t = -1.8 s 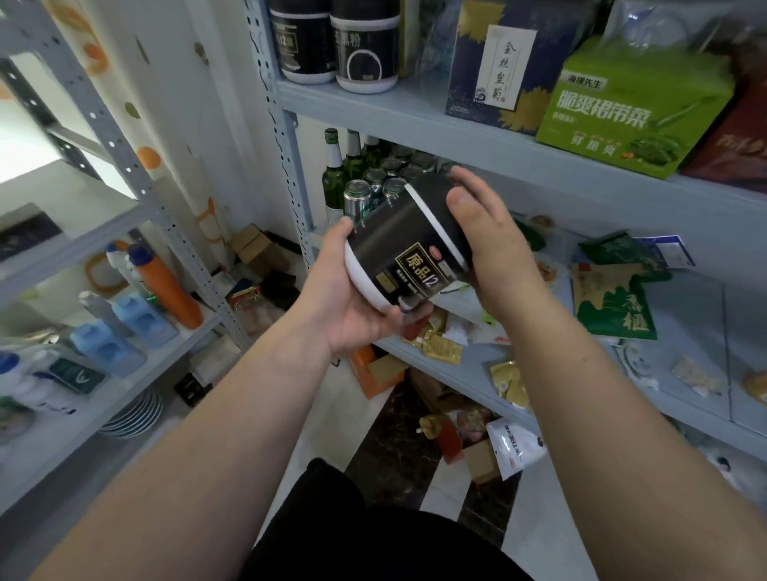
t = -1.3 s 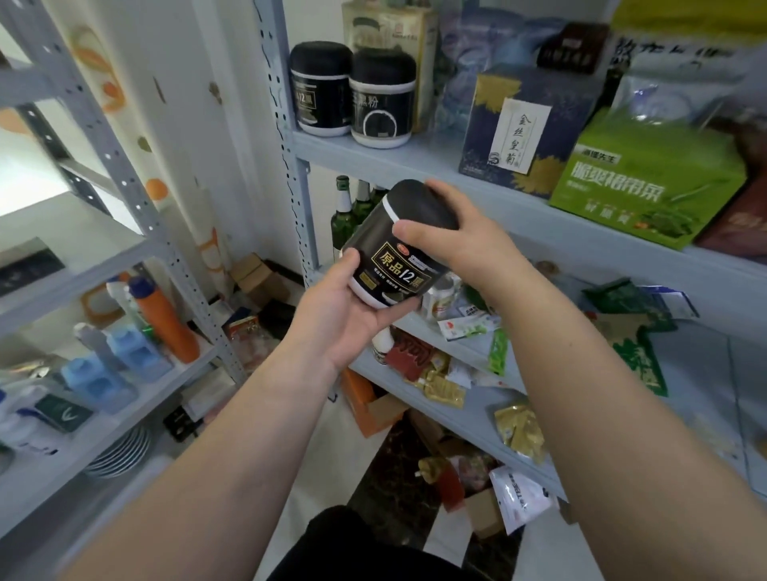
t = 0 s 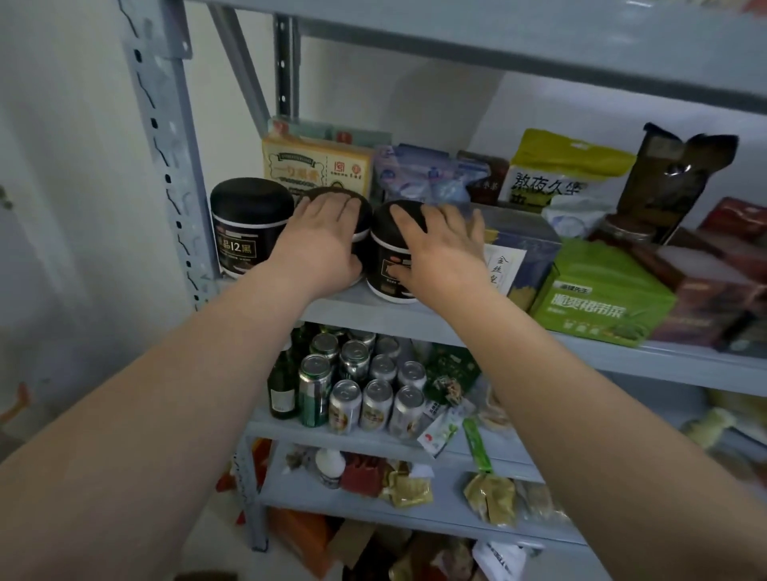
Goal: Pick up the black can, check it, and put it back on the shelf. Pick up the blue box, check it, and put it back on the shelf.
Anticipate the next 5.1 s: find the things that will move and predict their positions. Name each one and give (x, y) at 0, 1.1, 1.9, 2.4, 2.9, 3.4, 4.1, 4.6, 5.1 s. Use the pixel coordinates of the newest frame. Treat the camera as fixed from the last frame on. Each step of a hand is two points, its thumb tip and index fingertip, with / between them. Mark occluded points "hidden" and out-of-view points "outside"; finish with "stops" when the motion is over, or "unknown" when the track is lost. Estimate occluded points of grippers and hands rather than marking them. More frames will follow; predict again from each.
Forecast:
blue box with yellow flowers: (518, 254) (510, 269) (582, 287) (510, 393) (370, 486) (336, 520) (340, 522) (348, 503) (359, 497)
left hand: (352, 261)/(350, 200) (526, 279)/(503, 228) (626, 286)/(571, 212) (470, 409)/(426, 346) (329, 537)/(326, 485) (245, 564)/(274, 553) (261, 555)/(265, 516) (319, 524)/(275, 473) (293, 539)/(294, 497)
right hand: (389, 262)/(397, 200) (570, 317)/(577, 271) (589, 317)/(600, 243) (523, 402)/(531, 318) (418, 479)/(403, 455) (394, 447)/(366, 457) (396, 501)/(380, 437) (410, 533)/(405, 475) (404, 491)/(409, 422)

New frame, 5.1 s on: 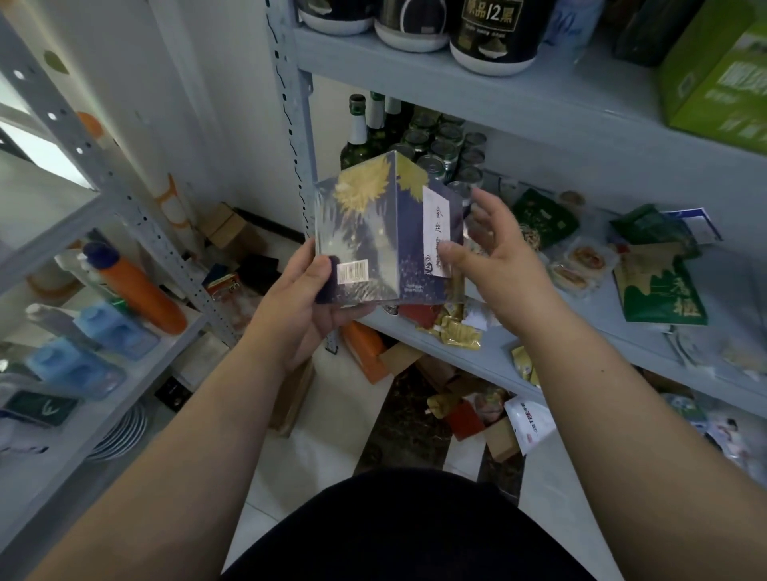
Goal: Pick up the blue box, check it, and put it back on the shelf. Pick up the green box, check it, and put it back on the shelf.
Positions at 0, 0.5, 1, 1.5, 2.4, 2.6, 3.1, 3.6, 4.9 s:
blue box with yellow flowers: (388, 234) (394, 249) (383, 246) (485, 192) (613, 42) (610, 28) (618, 16) stops
green box: (717, 74) (717, 74) (717, 74) (717, 74) (717, 74) (717, 74) (717, 74) (717, 74) (726, 127)
left hand: (327, 258)/(336, 236) (325, 254)/(354, 259) (343, 273)/(364, 258) (458, 211)/(431, 144) outside outside (582, 9)/outside outside (728, 182)/outside
right hand: (434, 245)/(458, 192) (460, 224)/(452, 217) (445, 237)/(455, 203) (517, 188)/(550, 112) (626, 57)/outside (626, 45)/outside (636, 39)/outside outside outside

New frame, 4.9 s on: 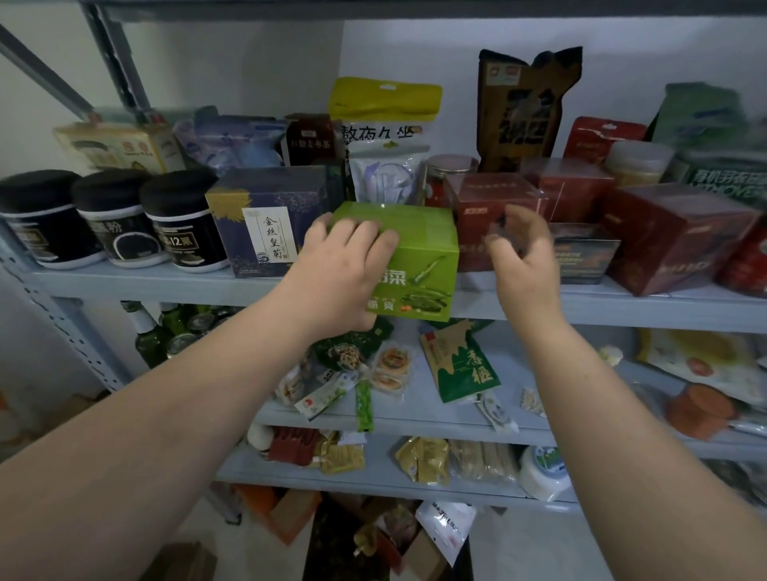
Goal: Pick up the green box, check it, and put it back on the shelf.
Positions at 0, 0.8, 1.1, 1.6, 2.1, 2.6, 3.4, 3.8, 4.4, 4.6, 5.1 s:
green box: (398, 260) (356, 324) (343, 376) (329, 411) (337, 431) (317, 422) (302, 423) (308, 422) (337, 391) (372, 348) (405, 278)
left hand: (363, 319)/(382, 230) (328, 390)/(295, 289) (303, 453)/(266, 340) (273, 427)/(278, 387) (255, 421)/(274, 408) (263, 412)/(279, 395) (255, 430)/(277, 426) (237, 416)/(279, 414) (256, 369)/(302, 366) (299, 345)/(357, 354) (337, 291)/(363, 295)
right hand: (488, 234)/(500, 206) (415, 298)/(427, 279) (379, 355)/(387, 322) (393, 369)/(373, 373) (409, 383)/(373, 399) (369, 412)/(369, 400) (360, 404)/(362, 411) (375, 424)/(365, 422) (375, 412)/(401, 372) (414, 380)/(449, 332) (421, 312)/(442, 278)

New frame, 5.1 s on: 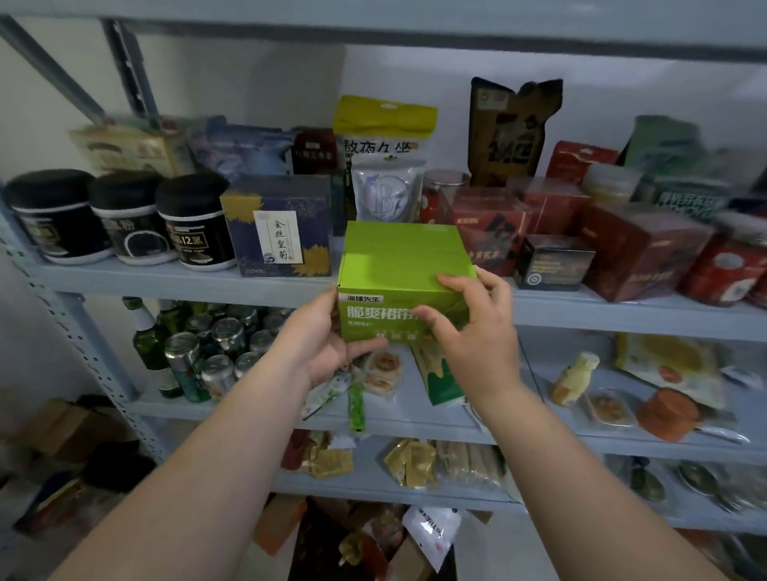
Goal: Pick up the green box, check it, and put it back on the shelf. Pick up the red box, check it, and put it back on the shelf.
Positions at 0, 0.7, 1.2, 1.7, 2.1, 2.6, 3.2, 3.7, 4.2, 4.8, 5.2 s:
green box: (404, 279) (372, 261) (368, 243) (371, 236) (378, 233) stops
red box with black calligraphy: (485, 228) (485, 228) (485, 228) (485, 228) (485, 228) (475, 243) (520, 252) (515, 284) (498, 259) (515, 251) (531, 269)
left hand: (341, 289)/(364, 294) (288, 242)/(287, 180) (281, 240)/(284, 188) (298, 235)/(292, 181) (463, 241)/(463, 182) (507, 249)/(495, 201) (585, 236)/(533, 196) (507, 246)/(467, 235) (440, 258)/(434, 243) (476, 279)/(480, 240) (521, 277)/(477, 250)
right hand: (419, 308)/(438, 279) (381, 276)/(405, 254) (382, 255)/(398, 239) (390, 256)/(403, 226) (525, 268)/(538, 233) (539, 273)/(549, 228) (562, 265)/(569, 230) (554, 303)/(544, 274) (561, 277)/(563, 264) (544, 304)/(565, 266) (591, 274)/(573, 260)

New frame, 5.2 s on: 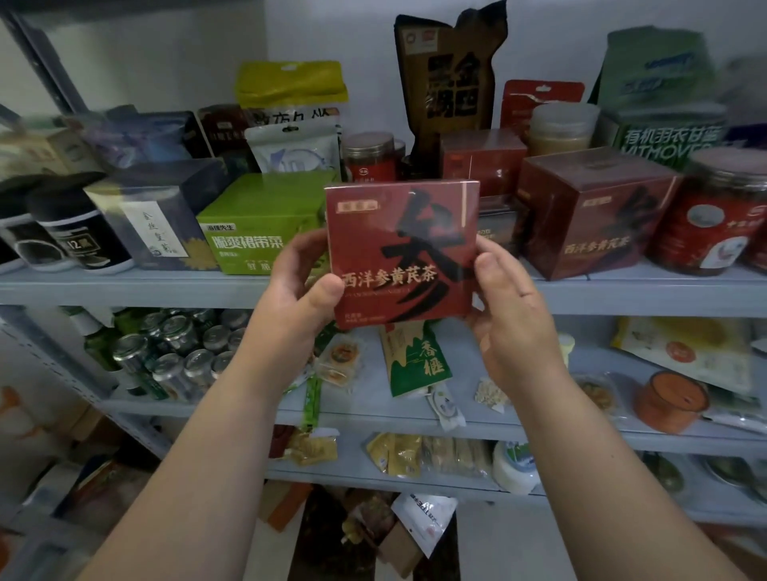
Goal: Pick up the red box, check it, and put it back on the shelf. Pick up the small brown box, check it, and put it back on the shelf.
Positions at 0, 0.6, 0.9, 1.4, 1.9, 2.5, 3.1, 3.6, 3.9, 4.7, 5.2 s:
red box with black calligraphy: (401, 253) (407, 264) (393, 284) (376, 261) (372, 234) (379, 232) (368, 214) stops
small dark brown box: (496, 224) (496, 224) (496, 224) (496, 224) (496, 224) (496, 224) (496, 224) (496, 224) (482, 230) (475, 308) (429, 353)
left hand: (348, 268)/(337, 234) (339, 294)/(346, 276) (317, 286)/(368, 287) (312, 279)/(361, 273) (301, 286)/(301, 274) (302, 252)/(296, 206) (289, 237)/(288, 185) (289, 234)/(286, 196) (449, 265)/(456, 209) (503, 272)/(501, 256) (380, 338)/(387, 330)
right hand: (471, 255)/(458, 236) (482, 270)/(463, 242) (444, 309)/(469, 229) (369, 315)/(413, 214) (364, 286)/(382, 213) (380, 273)/(387, 212) (368, 249)/(373, 196) (377, 253)/(380, 189) (546, 216)/(572, 153) (507, 303)/(514, 252) (476, 333)/(442, 334)

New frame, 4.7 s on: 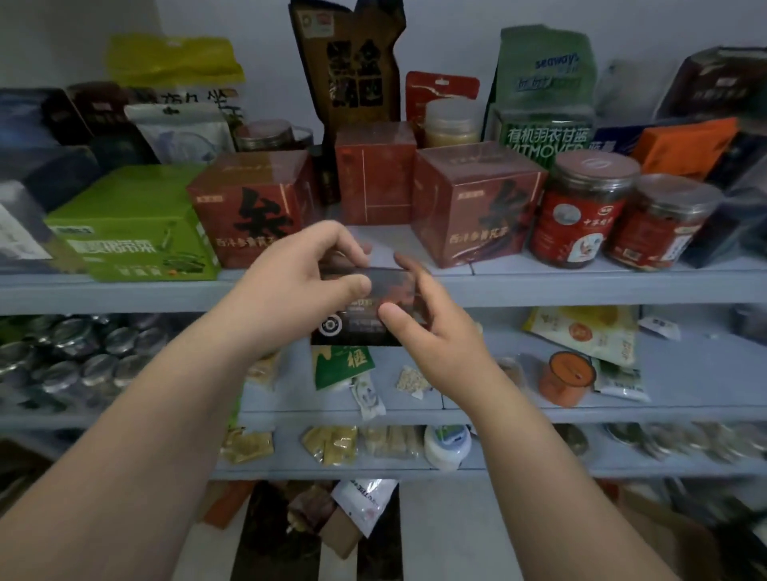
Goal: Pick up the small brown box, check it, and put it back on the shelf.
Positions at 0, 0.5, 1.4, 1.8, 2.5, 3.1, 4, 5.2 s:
small dark brown box: (364, 307) (320, 355) (292, 381) (261, 391) (264, 365) (253, 405) (348, 250) (215, 257)
left hand: (369, 275)/(363, 260) (254, 345)/(268, 334) (266, 464)/(248, 331) (196, 433)/(246, 351) (195, 375)/(218, 340) (244, 440)/(269, 374) (286, 247)/(263, 177) outside
right hand: (375, 305)/(388, 253) (354, 335)/(323, 337) (258, 471)/(294, 333) (251, 378)/(265, 364) (323, 363)/(303, 345) (270, 415)/(276, 359) (361, 261)/(364, 222) outside

